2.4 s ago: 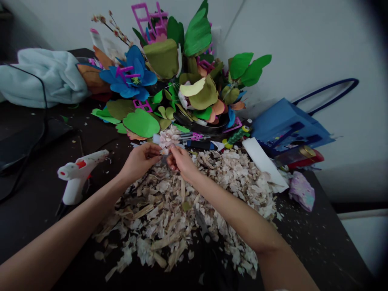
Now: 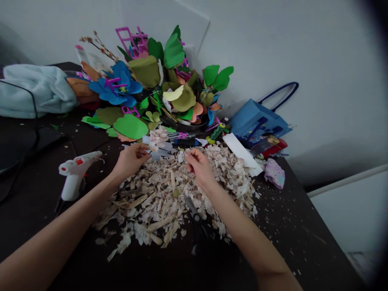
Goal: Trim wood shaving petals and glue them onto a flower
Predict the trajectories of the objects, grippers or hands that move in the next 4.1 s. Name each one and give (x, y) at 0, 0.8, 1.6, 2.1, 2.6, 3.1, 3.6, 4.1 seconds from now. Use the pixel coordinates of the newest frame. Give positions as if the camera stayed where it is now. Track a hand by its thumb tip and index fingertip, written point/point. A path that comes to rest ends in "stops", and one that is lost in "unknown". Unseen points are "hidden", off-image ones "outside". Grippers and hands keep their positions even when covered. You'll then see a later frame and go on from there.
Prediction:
left hand: (154, 156)/(149, 151) (156, 157)/(149, 152) (148, 154)/(145, 148) (180, 177)/(178, 177) (199, 196)/(200, 198) (194, 194)/(195, 187) (190, 198)/(186, 202) (191, 207)/(199, 203)
right hand: (184, 153)/(188, 159) (160, 159)/(164, 160) (218, 166)/(211, 173) (214, 180)/(199, 184) (218, 195)/(203, 188) (214, 203)/(197, 196) (208, 210)/(197, 203) (206, 214)/(196, 209)

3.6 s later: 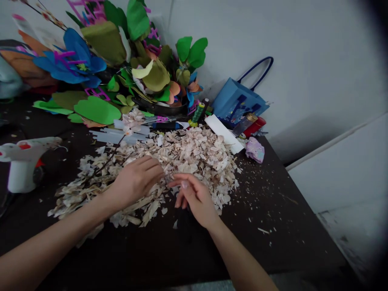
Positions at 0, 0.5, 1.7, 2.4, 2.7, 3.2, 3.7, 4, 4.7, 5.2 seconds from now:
black-handled scissors: (182, 215) (182, 215) (182, 215) (182, 215) (182, 215) (182, 199) (190, 187) (192, 162) (201, 164) (209, 160)
left hand: (163, 174)/(161, 180) (165, 182)/(174, 179) (160, 172)/(159, 177) (151, 165)/(152, 166) (161, 176)/(155, 178) (108, 130)/(103, 136) (117, 133)/(118, 125) (151, 156)/(149, 160) (167, 168)/(169, 169) (168, 162)/(168, 165)
right hand: (181, 181)/(172, 179) (179, 186)/(170, 183) (190, 180)/(187, 175) (195, 217)/(198, 209) (189, 223)/(196, 214) (198, 218)/(198, 217) (203, 208)/(196, 211) (199, 189)/(187, 184) (201, 180)/(192, 186) (206, 173)/(195, 181)

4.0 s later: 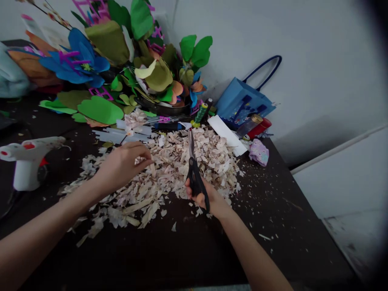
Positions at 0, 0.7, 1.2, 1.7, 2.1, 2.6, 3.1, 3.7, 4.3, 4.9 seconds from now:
black-handled scissors: (193, 165) (201, 167) (210, 163) (212, 162) (213, 162) (215, 161) (215, 160) (218, 160) (217, 159) (221, 159)
left hand: (152, 158)/(149, 162) (168, 169)/(170, 170) (168, 164)/(169, 166) (172, 162)/(169, 166) (170, 159)/(167, 159) (166, 154)/(162, 158) (170, 140)/(170, 142) (168, 139)/(169, 141) (184, 142)/(183, 145) (189, 145)/(184, 147)
right hand: (198, 194)/(187, 188) (200, 184)/(191, 190) (207, 177)/(195, 184) (209, 177)/(197, 183) (209, 176)/(197, 183) (210, 174)/(198, 181) (211, 174)/(198, 180) (212, 172)/(200, 180) (211, 172)/(200, 180) (215, 172)/(203, 179)

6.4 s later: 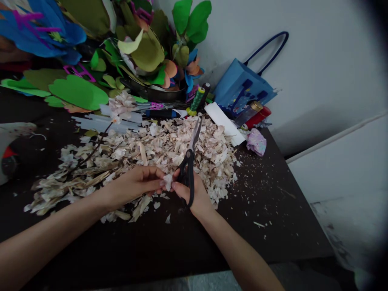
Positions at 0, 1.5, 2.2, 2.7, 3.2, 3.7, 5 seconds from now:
black-handled scissors: (189, 157) (166, 179) (162, 180) stops
small wood shaving petal: (168, 182) (142, 145) (140, 144) (139, 144) (138, 145) (139, 145) (142, 146)
left hand: (171, 183)/(166, 187) (145, 145)/(140, 151) (144, 145)/(141, 153) (144, 145)/(140, 153) (144, 145)/(140, 152) (144, 146)/(140, 153) (147, 147)/(143, 152)
right hand: (170, 184)/(175, 177) (163, 202)/(168, 208) (159, 203)/(166, 210) (157, 202)/(164, 210) (156, 199)/(165, 209) (158, 199)/(166, 208) (160, 200)/(169, 209)

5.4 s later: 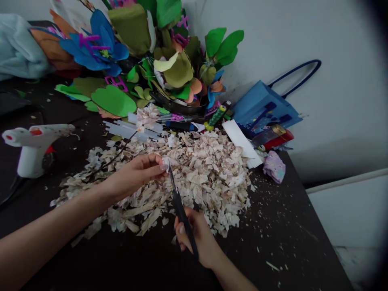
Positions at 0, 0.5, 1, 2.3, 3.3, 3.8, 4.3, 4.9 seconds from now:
black-handled scissors: (176, 196) (176, 196) (177, 196) (175, 197) (175, 201) (176, 204) (177, 206) (184, 194)
small wood shaving petal: (166, 163) (164, 165) (165, 165) (162, 167) (157, 172) (153, 175) (150, 181) (156, 175)
left hand: (169, 166)/(163, 169) (170, 167)/(163, 171) (169, 168)/(163, 169) (166, 170)/(161, 172) (163, 174)/(158, 175) (158, 178)/(157, 179) (153, 185)/(152, 185) (162, 177)/(157, 180)
right hand: (174, 223)/(177, 230) (177, 222)/(179, 231) (176, 222)/(179, 231) (172, 227)/(179, 233) (176, 230)/(183, 235) (174, 234)/(186, 236) (174, 239)/(187, 236) (184, 221)/(190, 225)

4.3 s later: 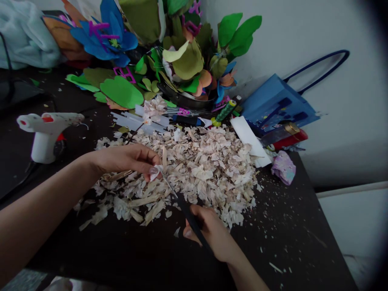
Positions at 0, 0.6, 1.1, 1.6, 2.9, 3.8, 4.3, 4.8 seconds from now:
black-handled scissors: (181, 200) (189, 188) (204, 179) (215, 180) (218, 177) (204, 186) (185, 193) (184, 193)
small wood shaving petal: (156, 172) (162, 168) (181, 185) (189, 202) (189, 208) (181, 178) (172, 158) (171, 159)
left hand: (159, 177)/(157, 177) (168, 169)/(162, 172) (188, 185)/(178, 186) (194, 204)/(187, 202) (192, 208)/(185, 210) (184, 178)/(177, 179) (175, 158)/(167, 159) (172, 158)/(167, 161)
right hand: (177, 231)/(190, 230) (188, 215)/(193, 219) (187, 212)/(193, 205) (185, 215)/(195, 203) (194, 210)/(198, 201) (205, 220)/(192, 213) (187, 234)/(186, 227) (187, 233)/(184, 228)

